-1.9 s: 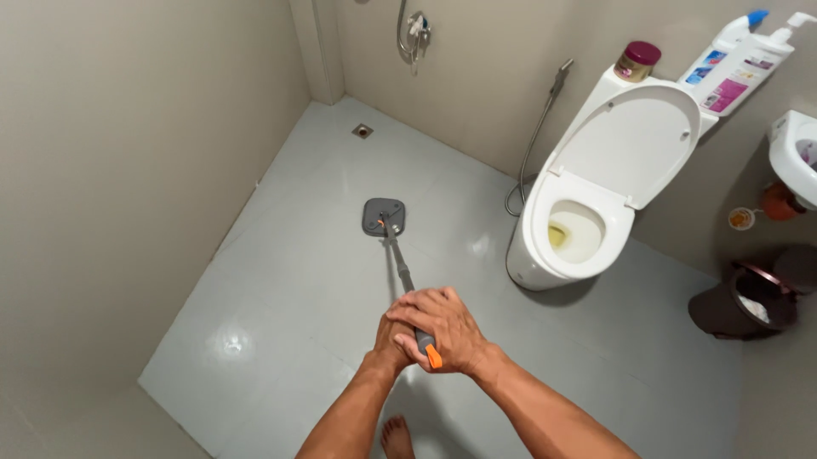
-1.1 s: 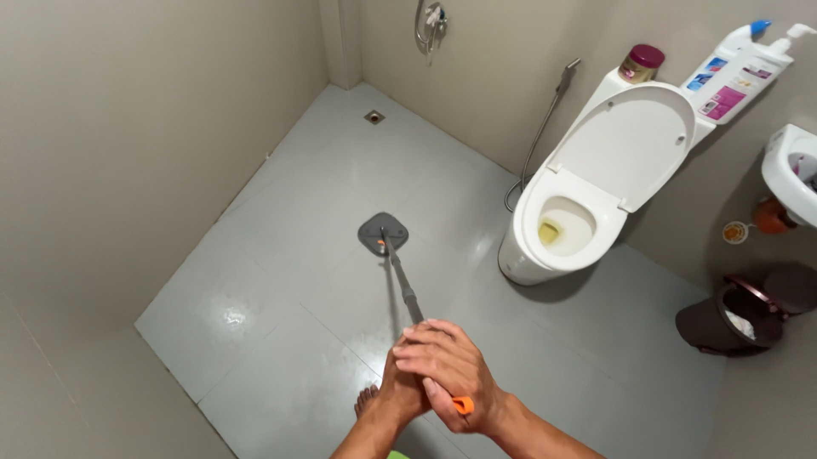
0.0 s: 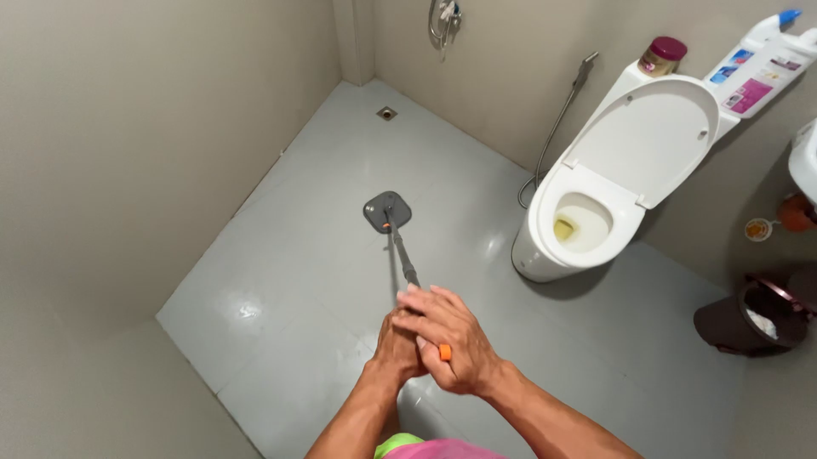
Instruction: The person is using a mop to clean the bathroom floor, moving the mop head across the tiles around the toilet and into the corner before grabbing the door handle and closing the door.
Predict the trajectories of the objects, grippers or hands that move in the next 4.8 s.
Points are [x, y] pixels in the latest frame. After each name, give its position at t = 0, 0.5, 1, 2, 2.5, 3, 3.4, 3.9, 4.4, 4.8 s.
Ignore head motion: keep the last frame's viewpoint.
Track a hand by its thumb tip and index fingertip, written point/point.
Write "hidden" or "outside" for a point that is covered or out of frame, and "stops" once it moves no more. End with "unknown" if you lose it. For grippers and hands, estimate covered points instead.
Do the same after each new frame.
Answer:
gray flat mop with orange-tipped handle: [407, 268] [424, 316] [391, 206] [456, 259] [410, 215] [369, 137] [360, 127] [393, 150] [393, 146] [353, 119]
left hand: [444, 338]/[438, 323] [477, 387]/[468, 375] [428, 271]/[426, 255] [510, 321]/[499, 304] [460, 291]/[453, 264] [409, 181]/[403, 168] [401, 179]/[392, 158] [443, 201]/[434, 189] [451, 205]/[443, 201] [395, 166]/[392, 154]
right hand: [429, 345]/[399, 320] [471, 420]/[434, 396] [415, 267]/[392, 250] [511, 333]/[481, 304] [459, 281]/[435, 271] [387, 174]/[381, 159] [381, 157]/[372, 142] [429, 184]/[410, 165] [441, 168]/[420, 165] [386, 149]/[368, 139]

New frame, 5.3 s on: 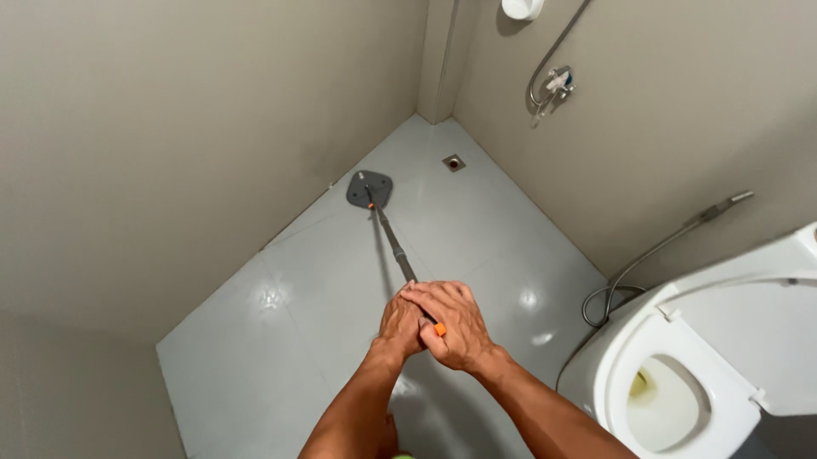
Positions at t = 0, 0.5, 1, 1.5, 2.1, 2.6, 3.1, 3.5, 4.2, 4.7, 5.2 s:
gray flat mop with orange-tipped handle: [400, 255] [415, 371] [392, 292] [383, 260] [386, 406] [368, 335] [342, 266] [338, 350] [345, 373] [339, 278] [333, 400]
left hand: [440, 322]/[435, 297] [475, 443]/[467, 421] [440, 361]/[435, 339] [423, 334]/[418, 305] [458, 458]/[449, 434] [433, 391]/[424, 368] [391, 324]/[381, 298] [397, 384]/[383, 370] [409, 392]/[397, 377] [386, 330]/[380, 311] [400, 404]/[392, 394]
right hand: [429, 325]/[408, 291] outside [422, 393]/[397, 365] [408, 345]/[394, 304] outside [404, 451]/[379, 422] [359, 339]/[337, 309] [354, 442]/[324, 405] outside/[347, 454] [362, 345]/[339, 321] outside/[334, 451]

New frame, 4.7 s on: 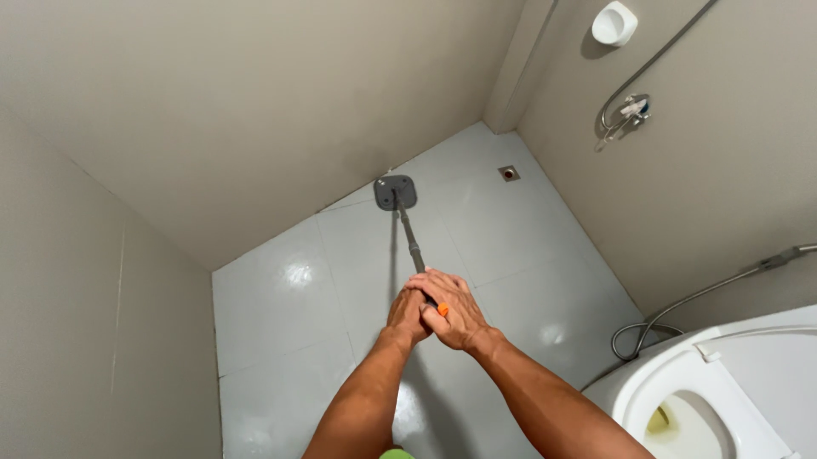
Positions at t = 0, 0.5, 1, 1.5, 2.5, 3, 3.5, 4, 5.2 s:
gray flat mop with orange-tipped handle: [414, 247] [409, 342] [404, 406] [391, 270] [375, 444] [384, 339] [369, 287] [383, 447] [400, 294]
left hand: [444, 306]/[440, 289] [457, 368]/[450, 358] [472, 450]/[459, 413] [426, 336]/[416, 302] outside/[442, 458] [430, 397]/[426, 382] [403, 358]/[398, 320] outside [431, 374]/[430, 340]
right hand: [428, 309]/[409, 285] [430, 411]/[412, 379] outside [405, 354]/[382, 317] outside [402, 435]/[378, 406] [380, 370]/[362, 339] outside [417, 392]/[394, 351]

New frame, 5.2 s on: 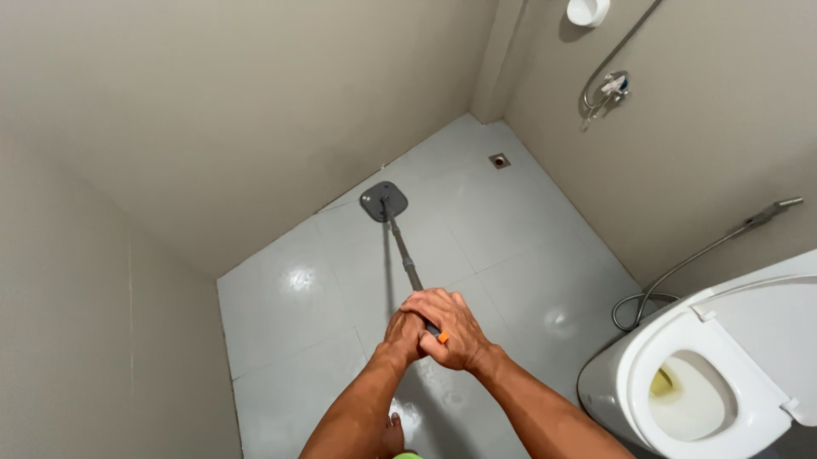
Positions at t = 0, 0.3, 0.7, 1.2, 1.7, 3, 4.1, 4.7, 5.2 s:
gray flat mop with orange-tipped handle: [407, 263] [431, 343] [454, 401] [409, 266] [402, 267] [384, 279] [402, 403] [365, 284] [375, 352]
left hand: [441, 335]/[438, 305] [474, 401]/[467, 372] [511, 447]/[499, 423] [449, 320]/[447, 305] [444, 323]/[436, 298] [433, 343]/[427, 321] [462, 451]/[447, 422] [412, 347]/[403, 318] [429, 399]/[414, 371]
right hand: [429, 342]/[406, 309] [466, 444]/[431, 398] outside [449, 331]/[421, 299] [433, 329]/[407, 300] [416, 355]/[391, 324] outside [397, 354]/[372, 331] [404, 431]/[373, 399]

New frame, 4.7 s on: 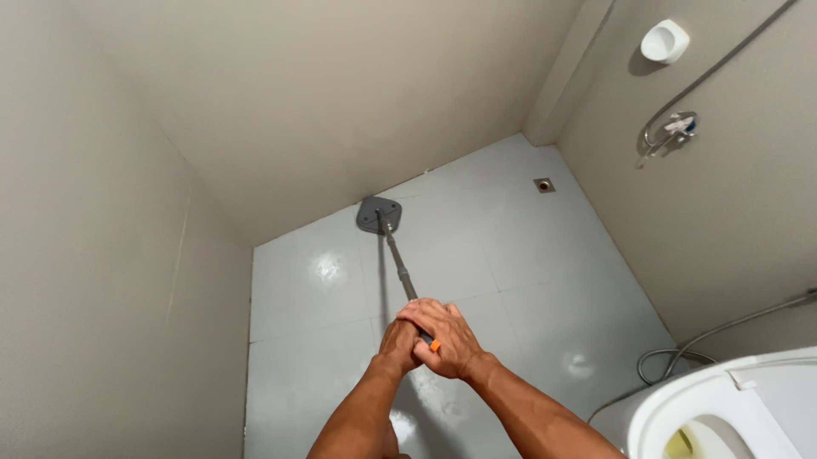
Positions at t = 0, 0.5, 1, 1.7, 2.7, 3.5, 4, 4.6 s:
gray flat mop with orange-tipped handle: [402, 272] [404, 338] [412, 436] [393, 304] [384, 396] [381, 317] [362, 442] [351, 330]
left hand: [435, 345]/[431, 314] [446, 399]/[436, 368] outside [431, 378]/[429, 352] [442, 458]/[433, 422] [423, 382]/[417, 357] outside/[417, 458] [404, 398]/[397, 376]
right hand: [424, 346]/[402, 318] [425, 422]/[399, 383] outside [414, 394]/[390, 358] outside [404, 407]/[378, 371] outside [366, 428]/[341, 389]

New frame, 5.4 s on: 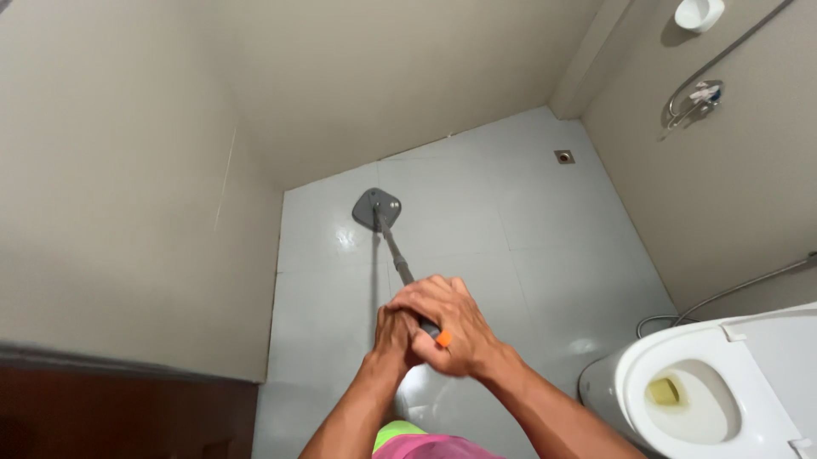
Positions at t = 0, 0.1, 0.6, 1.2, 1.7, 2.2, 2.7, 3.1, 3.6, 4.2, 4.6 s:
gray flat mop with orange-tipped handle: [400, 263] [400, 282] [399, 276] [379, 236] [377, 323] [386, 373] [370, 259] [374, 271] [377, 379] [348, 285] [340, 259]
left hand: [447, 326]/[436, 302] [452, 347]/[441, 323] [441, 344]/[435, 317] [411, 300]/[410, 283] [426, 391]/[419, 371] [439, 442]/[436, 414] [401, 332]/[402, 308] [407, 348]/[407, 317] [433, 433]/[425, 405] [388, 355]/[389, 332] [377, 335]/[377, 309]
right hand: [420, 341]/[395, 308] [428, 370]/[399, 332] [422, 354]/[401, 320] [390, 306]/[374, 279] [385, 417]/[360, 374] outside/[376, 456] [382, 339]/[362, 307] [385, 356]/[362, 326] outside/[371, 456] [366, 378]/[341, 346] [350, 342]/[331, 314]

